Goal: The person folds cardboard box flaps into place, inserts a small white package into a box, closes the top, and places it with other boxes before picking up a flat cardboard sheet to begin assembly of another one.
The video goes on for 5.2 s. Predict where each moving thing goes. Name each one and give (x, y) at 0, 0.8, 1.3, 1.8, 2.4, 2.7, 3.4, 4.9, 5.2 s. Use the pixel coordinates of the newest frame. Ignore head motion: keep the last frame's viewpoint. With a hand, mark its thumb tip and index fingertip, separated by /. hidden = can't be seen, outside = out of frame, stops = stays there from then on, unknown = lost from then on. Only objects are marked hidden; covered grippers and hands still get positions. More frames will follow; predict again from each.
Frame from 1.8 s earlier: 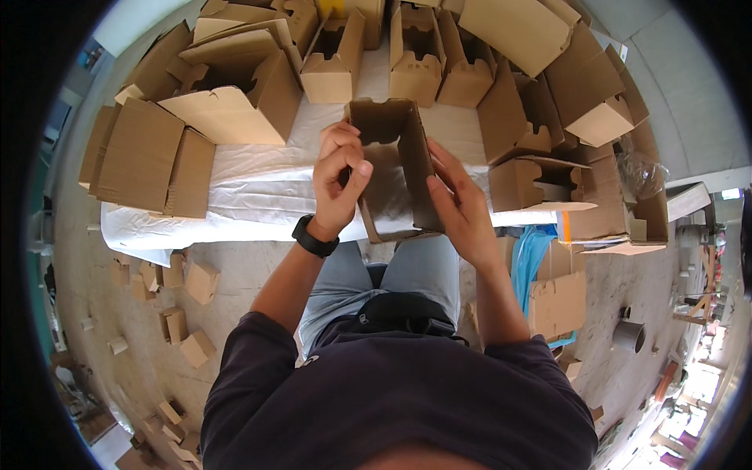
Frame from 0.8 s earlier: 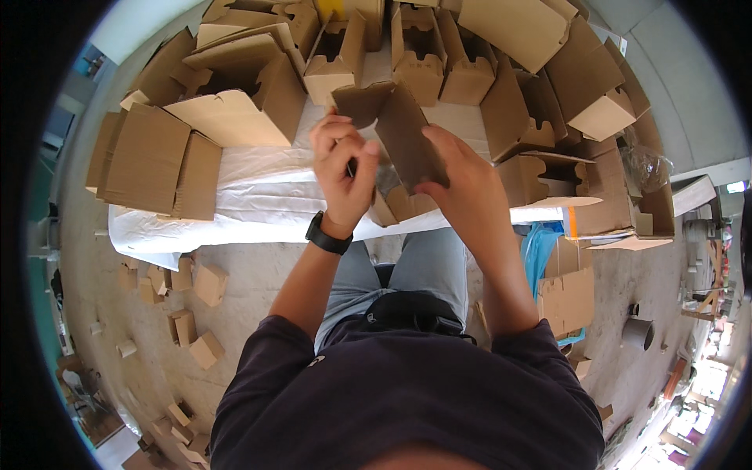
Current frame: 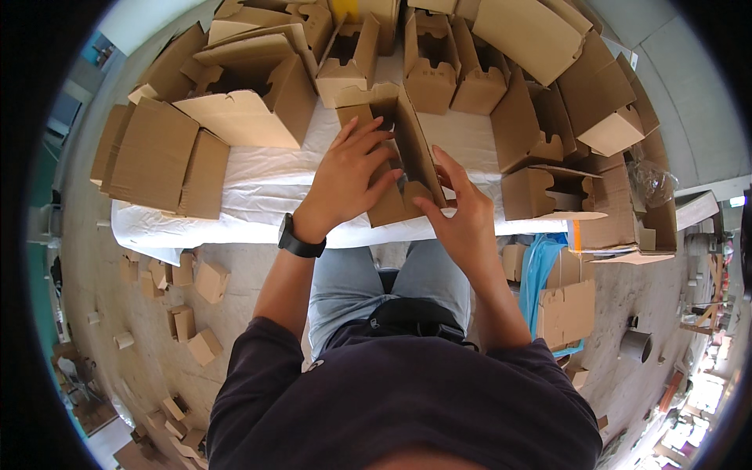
small brown cardboard box: (394, 155) (394, 152) (386, 160) (382, 160) (384, 167) (386, 167) (387, 163) (395, 160) (394, 167)
left hand: (395, 172)/(391, 159) (381, 149)/(351, 81) (383, 154)/(358, 99) (366, 143)/(336, 99) (364, 119)/(355, 107) (371, 115)/(363, 107) (367, 101)/(361, 105) (333, 138)/(346, 123) (334, 144)/(348, 134)
right hand: (421, 201)/(439, 147) (436, 179)/(441, 151) (410, 176)/(406, 162) (399, 180)/(397, 168) (407, 178)/(417, 148) (402, 170)/(414, 147) (424, 172)/(441, 150) (460, 141)/(449, 129) (455, 149)/(448, 135)

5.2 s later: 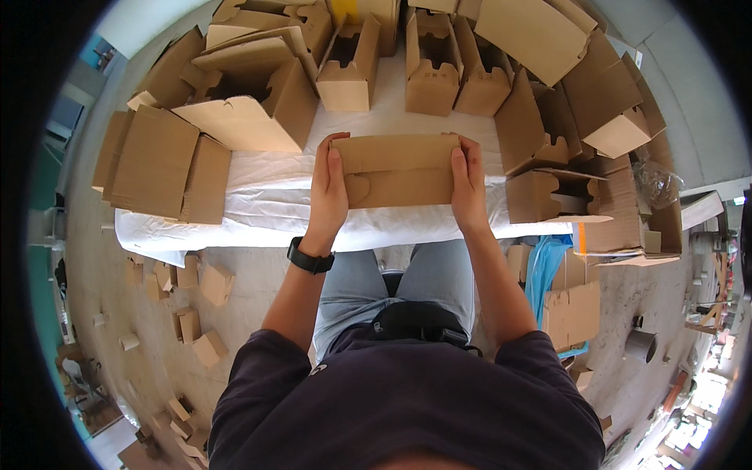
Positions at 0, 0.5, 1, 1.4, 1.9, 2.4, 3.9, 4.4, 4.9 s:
small brown cardboard box: (396, 170) (395, 165) (396, 163) (395, 160) (401, 157) (400, 155) (401, 123) (394, 125) (391, 116)
left hand: (334, 148)/(348, 137) (318, 143)/(334, 123) (349, 151)/(343, 130) (345, 148)/(335, 118) (341, 143)/(341, 121) (335, 143)/(338, 121) (366, 178)/(346, 139) (357, 157)/(348, 135) (368, 163)/(355, 131)
right hand: (457, 152)/(450, 137) (469, 145)/(461, 124) (452, 145)/(451, 128) (444, 146)/(451, 121) (365, 181)/(368, 137) (351, 205)/(349, 155) (457, 149)/(450, 136) (433, 161)/(445, 132) (415, 158)/(435, 121)

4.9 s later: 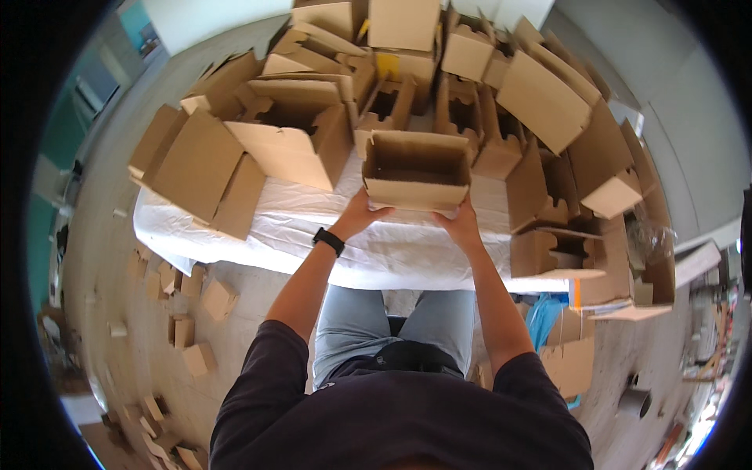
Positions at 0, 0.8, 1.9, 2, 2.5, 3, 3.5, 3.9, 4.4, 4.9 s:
small brown cardboard box: (417, 172) (384, 152) (384, 163) (379, 166) (398, 176) (429, 187) (436, 191) (437, 197) (438, 187) (426, 181)
left hand: (391, 212)/(383, 181) (347, 196)/(308, 146) (345, 203)/(324, 166) (343, 202)/(323, 165) (369, 211)/(361, 189) (394, 230)/(384, 185) (405, 221)/(393, 169) (405, 218)/(395, 172) (408, 221)/(397, 177) (398, 214)/(386, 170)
right hand: (434, 212)/(455, 181) (406, 171)/(410, 152) (412, 187)/(418, 162) (410, 185)/(423, 154) (425, 200)/(444, 164) (447, 234)/(468, 196) (451, 224)/(475, 181) (453, 222)/(478, 185) (450, 227)/(475, 186) (445, 216)/(470, 173)

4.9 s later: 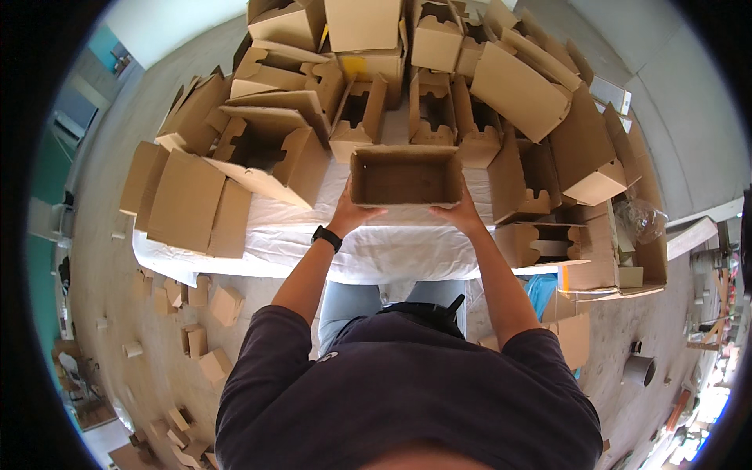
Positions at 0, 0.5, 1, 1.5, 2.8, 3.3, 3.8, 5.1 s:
small brown cardboard box: (407, 179) (406, 203) (412, 213) (414, 210) (406, 183) (394, 185) (390, 185) (384, 186)
clear plastic bag: (642, 220) (642, 220) (642, 220) (642, 220) (642, 220) (642, 220) (640, 217) (625, 259)
left hand: (383, 213)/(366, 171) (367, 206)/(355, 172) (359, 191)/(370, 173) (370, 192)/(375, 171) (384, 222)/(376, 195) (377, 222)/(371, 204) (375, 221)/(368, 204) (370, 222)/(365, 206)
right hand: (428, 211)/(450, 166) (428, 215)/(445, 180) (458, 204)/(456, 180) (441, 219)/(461, 177) (454, 241)/(462, 215) (611, 246)/(611, 230) (638, 219)/(640, 219) (618, 254)/(616, 264)

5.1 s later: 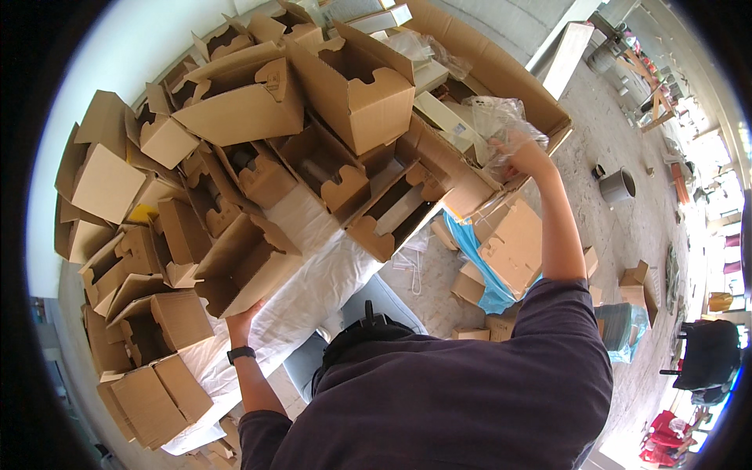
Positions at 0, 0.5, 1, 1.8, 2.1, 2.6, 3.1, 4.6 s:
small white package: hidden (483, 71) (452, 100) (463, 106) (455, 101) (449, 103) (452, 106) (465, 102)
clear plastic bag: (505, 133) (510, 83) (496, 108) (503, 118) (503, 115) (503, 122) (498, 121) (506, 116)
right hand: (490, 137)/(499, 146) (509, 80)/(505, 73) (510, 118)/(498, 102) (506, 127)/(501, 120) (490, 121)/(479, 101) (469, 121)/(459, 96) (485, 134)/(472, 102) (487, 122)/(482, 107)

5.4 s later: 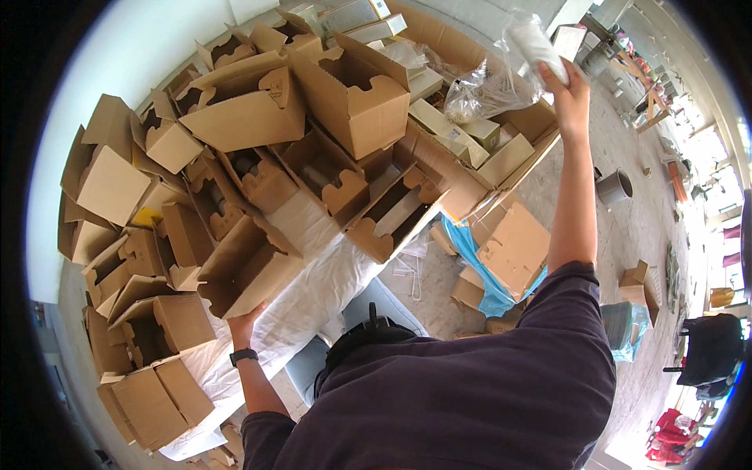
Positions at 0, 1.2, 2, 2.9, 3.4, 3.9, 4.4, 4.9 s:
small brown cardboard box: (248, 267) (251, 260) (269, 274) (278, 275) (271, 274) stops
small white package: (539, 51) (450, 75) (271, 249) (283, 327) (266, 262) (261, 243) stops
clear plastic bag: (491, 88) (488, 70) (450, 101) stops
left hand: (263, 304)/(250, 296) (266, 300)/(249, 289) (274, 317)/(246, 296) stops
right hand: (538, 66)/(540, 58) (457, 82)/(464, 79) (284, 278)/(276, 246) (305, 312)/(284, 310) (276, 276)/(272, 264) (280, 233)/(255, 256) (267, 267)/(267, 251) (268, 266)/(269, 248)

